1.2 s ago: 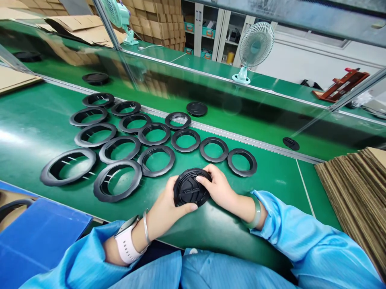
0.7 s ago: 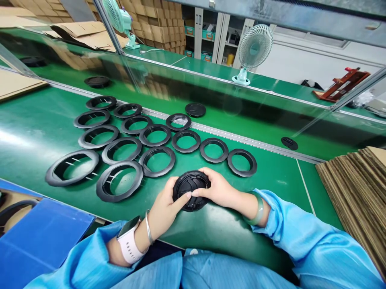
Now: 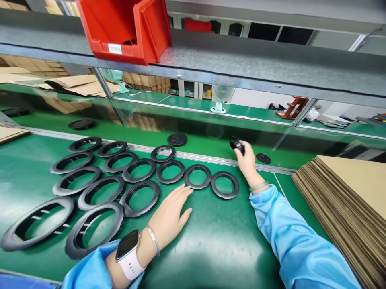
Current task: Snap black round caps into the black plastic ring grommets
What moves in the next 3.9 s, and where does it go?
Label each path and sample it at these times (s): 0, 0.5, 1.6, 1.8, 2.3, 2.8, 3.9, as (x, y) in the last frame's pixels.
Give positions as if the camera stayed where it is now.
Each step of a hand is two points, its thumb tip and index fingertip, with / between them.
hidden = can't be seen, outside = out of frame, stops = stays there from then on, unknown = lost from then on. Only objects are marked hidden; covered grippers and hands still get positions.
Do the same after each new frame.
black round cap fitted in ring grommet: (237, 146) (227, 150) stops
black plastic ring grommet: (198, 177) (196, 201) (175, 218) (175, 217) (176, 217) (177, 218) (175, 227)
black round cap: (264, 158) (260, 157) (177, 215) (177, 215) (177, 216) (178, 217) (175, 227)
left hand: (189, 207)/(193, 191) (199, 211)/(199, 206) (181, 238)/(170, 218) (181, 237)/(170, 217) (181, 238)/(170, 222) (181, 239)/(170, 221) (172, 229)/(168, 217)
right hand: (235, 150)/(236, 144) (258, 156)/(260, 153) (179, 217)/(177, 216) (180, 218)/(177, 217) (179, 218)/(177, 218) (183, 220)/(174, 209) (181, 213)/(186, 209)

